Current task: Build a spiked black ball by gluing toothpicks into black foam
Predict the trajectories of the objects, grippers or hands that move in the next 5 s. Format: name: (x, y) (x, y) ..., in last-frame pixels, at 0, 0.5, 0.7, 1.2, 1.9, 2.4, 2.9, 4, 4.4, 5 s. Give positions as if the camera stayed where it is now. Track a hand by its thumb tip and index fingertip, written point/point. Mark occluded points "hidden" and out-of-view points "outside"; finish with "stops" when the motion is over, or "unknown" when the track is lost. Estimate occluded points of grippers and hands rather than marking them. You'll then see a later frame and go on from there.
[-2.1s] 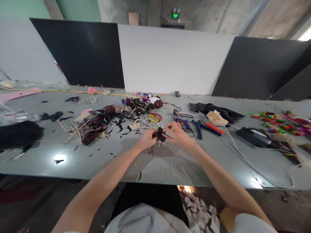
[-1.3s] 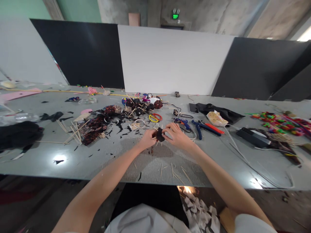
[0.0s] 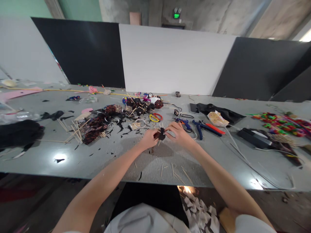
black foam piece with toothpicks: (161, 134) (161, 135) (161, 135) (161, 135) (161, 134) (160, 134) (153, 129) (160, 129) stops
left hand: (159, 138)/(161, 137) (158, 138)/(160, 139) (158, 138)/(160, 139) (157, 138)/(161, 138) (157, 137)/(160, 138) (157, 137)/(160, 137) (151, 130)/(154, 131) (157, 131)/(158, 132) (159, 133)/(161, 133) (159, 133)/(160, 135)
right hand: (166, 133)/(165, 133) (165, 134)/(165, 135) (165, 134)/(165, 135) (165, 134)/(165, 135) (164, 135)/(164, 136) (164, 136)/(164, 136) (163, 138)/(162, 139) (171, 129)/(169, 129) (165, 132)/(165, 133) (164, 132)/(164, 132)

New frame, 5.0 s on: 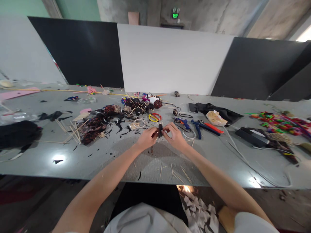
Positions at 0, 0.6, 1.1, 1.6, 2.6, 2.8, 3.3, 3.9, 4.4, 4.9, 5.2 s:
right hand: (163, 132)/(163, 132) (163, 132)/(162, 132) (164, 132)/(163, 132) (165, 131)/(163, 131) (162, 131)/(163, 132) (163, 130)/(163, 132) (163, 130)/(163, 132) (163, 130)/(163, 132) (172, 124)/(171, 126) (165, 127)/(164, 128) (162, 129)/(162, 130)

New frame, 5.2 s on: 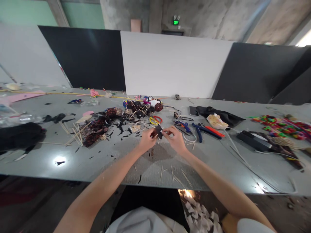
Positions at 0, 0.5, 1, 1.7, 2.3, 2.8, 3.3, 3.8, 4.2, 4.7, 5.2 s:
black foam piece with toothpicks: (158, 131) (159, 131) (160, 132) (160, 133) (157, 129) (154, 127) (151, 125) stops
blue-handled cutting pliers: (200, 129) (200, 129) (200, 129) (200, 129) (200, 129) (200, 129) (205, 128) (201, 115) (187, 121) (178, 123) (176, 129)
left hand: (158, 135)/(156, 136) (158, 134)/(158, 136) (158, 135)/(158, 136) (157, 136)/(157, 138) (156, 131)/(154, 135) (155, 127)/(154, 132) (153, 125)/(152, 130) stops
right hand: (162, 132)/(162, 133) (163, 132)/(163, 134) (163, 132)/(163, 134) (164, 133)/(161, 133) (172, 128)/(169, 126) (192, 131)/(206, 127) (200, 130)/(207, 129) (197, 120)/(203, 115) (186, 126)/(191, 120) (174, 130)/(177, 127) (170, 133)/(174, 135)

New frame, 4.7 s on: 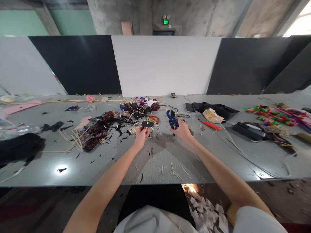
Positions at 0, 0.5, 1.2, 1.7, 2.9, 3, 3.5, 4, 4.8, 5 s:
black foam piece with toothpicks: (147, 124) (148, 125) (150, 124) (152, 125) (154, 126) (154, 126) (154, 126) (154, 126) (151, 125) (150, 125)
blue-handled cutting pliers: (173, 120) (171, 127) (162, 135) (162, 135) (163, 134) (163, 134) (163, 134) (164, 134) (166, 133) (169, 132)
left hand: (149, 124)/(147, 131) (149, 124)/(147, 131) (153, 125)/(149, 131) (154, 126)/(151, 132) (156, 128)/(151, 133) (156, 128)/(151, 133) (155, 127)/(151, 134) (155, 127)/(152, 134) (152, 126)/(148, 131) (152, 127)/(148, 132)
right hand: (172, 127)/(174, 125) (168, 131)/(172, 132) (161, 142)/(169, 147) (160, 141)/(167, 147) (163, 132)/(169, 146) (164, 131)/(169, 146) (166, 127)/(169, 139) (170, 134)/(167, 129) (170, 126)/(172, 136) (171, 124)/(175, 134)

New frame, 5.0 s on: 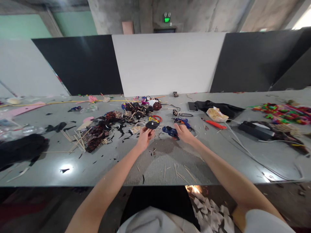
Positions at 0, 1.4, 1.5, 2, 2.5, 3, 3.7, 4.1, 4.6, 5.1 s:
black foam piece with toothpicks: (152, 125) (160, 128) (161, 128) (160, 128) (161, 128) (161, 128) (157, 128) (156, 128) (157, 128) (159, 130)
left hand: (154, 127)/(150, 132) (159, 130)/(158, 134) (159, 129)/(158, 134) (158, 130)/(157, 134) (159, 130)/(158, 134) (159, 130)/(157, 135) (158, 130)/(155, 133) (158, 130)/(154, 134) (158, 131)/(153, 135) (160, 133)/(156, 136)

